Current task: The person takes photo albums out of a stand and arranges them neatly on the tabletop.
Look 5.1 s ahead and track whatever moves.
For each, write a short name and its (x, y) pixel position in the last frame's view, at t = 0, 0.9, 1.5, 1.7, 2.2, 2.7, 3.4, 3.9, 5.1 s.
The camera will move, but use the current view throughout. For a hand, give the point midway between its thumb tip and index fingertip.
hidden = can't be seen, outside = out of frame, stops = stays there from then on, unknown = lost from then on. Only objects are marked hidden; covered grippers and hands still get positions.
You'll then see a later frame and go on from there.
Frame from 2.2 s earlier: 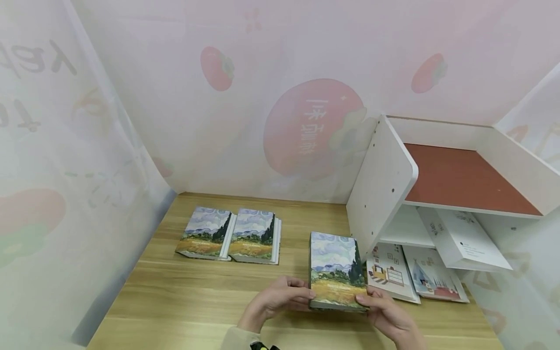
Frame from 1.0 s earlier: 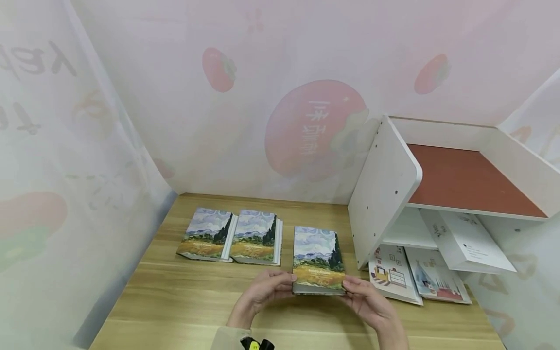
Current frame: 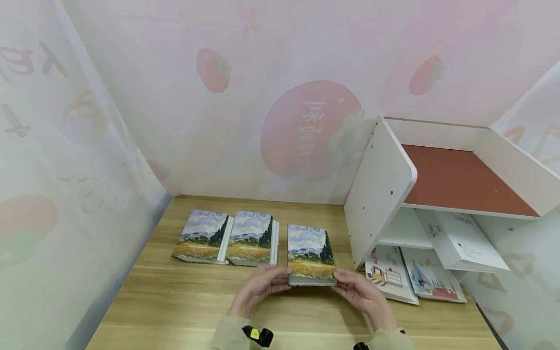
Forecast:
landscape painting photo album: (311, 255) (308, 242) (309, 236) (307, 238) stops
left hand: (284, 271) (283, 256) (283, 250) (282, 250) (282, 246) (282, 249) (280, 253) (277, 246) (282, 243)
right hand: (326, 272) (324, 258) (323, 253) (322, 254) (319, 252) (319, 254) (319, 256) (321, 253) (327, 264)

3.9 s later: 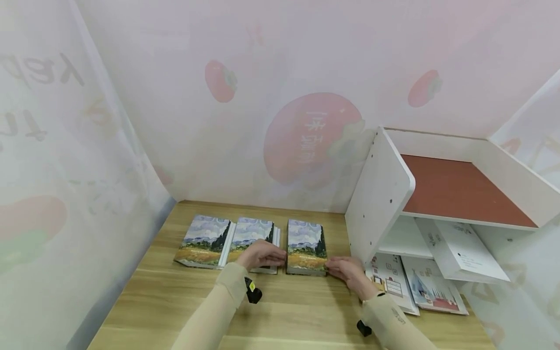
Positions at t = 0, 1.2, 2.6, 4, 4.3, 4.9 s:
left hand: (278, 252) (283, 249) (307, 273) (366, 279) (383, 271) (399, 262)
right hand: (321, 260) (327, 271) (356, 290) (420, 285) (439, 277) (475, 268)

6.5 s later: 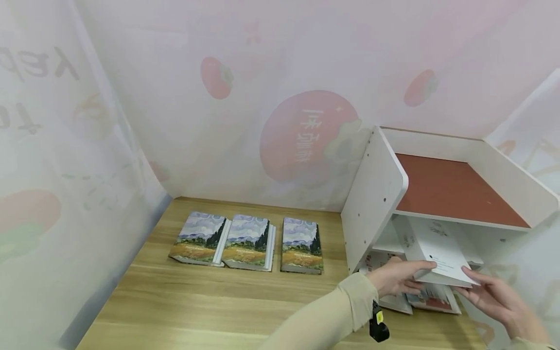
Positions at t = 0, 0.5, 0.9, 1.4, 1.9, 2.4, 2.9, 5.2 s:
white photo album with black lettering: (433, 249) (433, 249) (432, 250) (430, 251) (429, 250) (428, 253) (426, 259) (412, 295)
left hand: (416, 265) (420, 269) (407, 264) (411, 269) (414, 272) (407, 275) (397, 281) (395, 324)
right hand: (453, 266) (449, 267) (446, 268) (445, 271) (444, 271) (443, 275) (440, 282) unknown

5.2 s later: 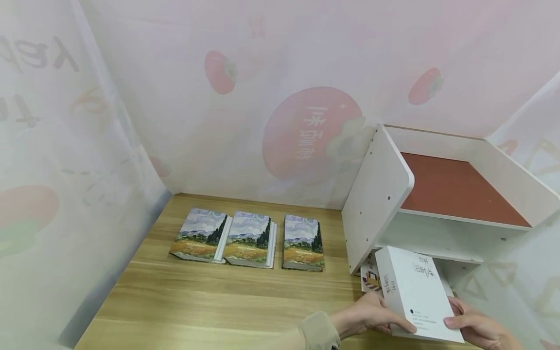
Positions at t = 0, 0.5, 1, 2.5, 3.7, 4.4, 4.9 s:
white photo album with black lettering: (417, 293) (402, 297) (387, 296) (343, 288) (319, 282) (300, 280) (281, 281)
left hand: (399, 322) (380, 329) (361, 326) (314, 309) (286, 297) (265, 296) (246, 295)

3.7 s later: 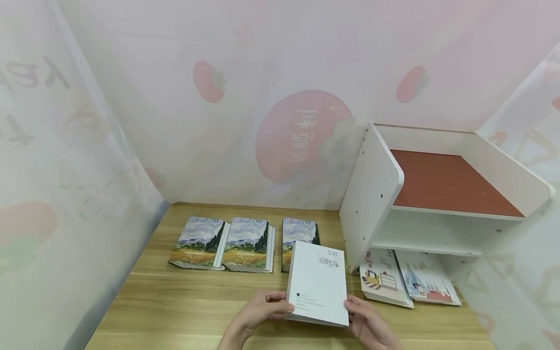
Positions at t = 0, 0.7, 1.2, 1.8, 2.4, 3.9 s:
white photo album with black lettering: (318, 283) (298, 282) (280, 284) (269, 287) (262, 286) (234, 289)
left hand: (285, 300) (264, 300) (246, 300) (234, 306) (227, 307) (198, 309)
right hand: (333, 299) (313, 298) (295, 299) (284, 302) (280, 299) (250, 302)

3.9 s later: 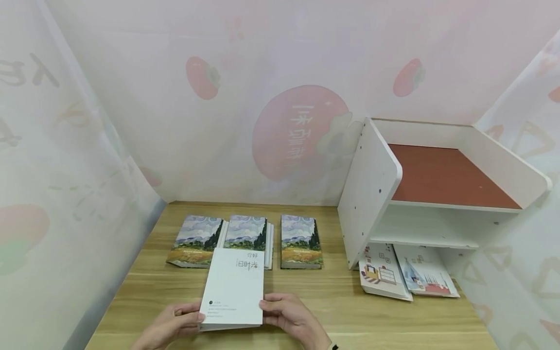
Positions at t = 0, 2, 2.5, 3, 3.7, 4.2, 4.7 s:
white photo album with black lettering: (234, 287) (176, 303) (174, 305) stops
right hand: (250, 300) (194, 317) (192, 321) stops

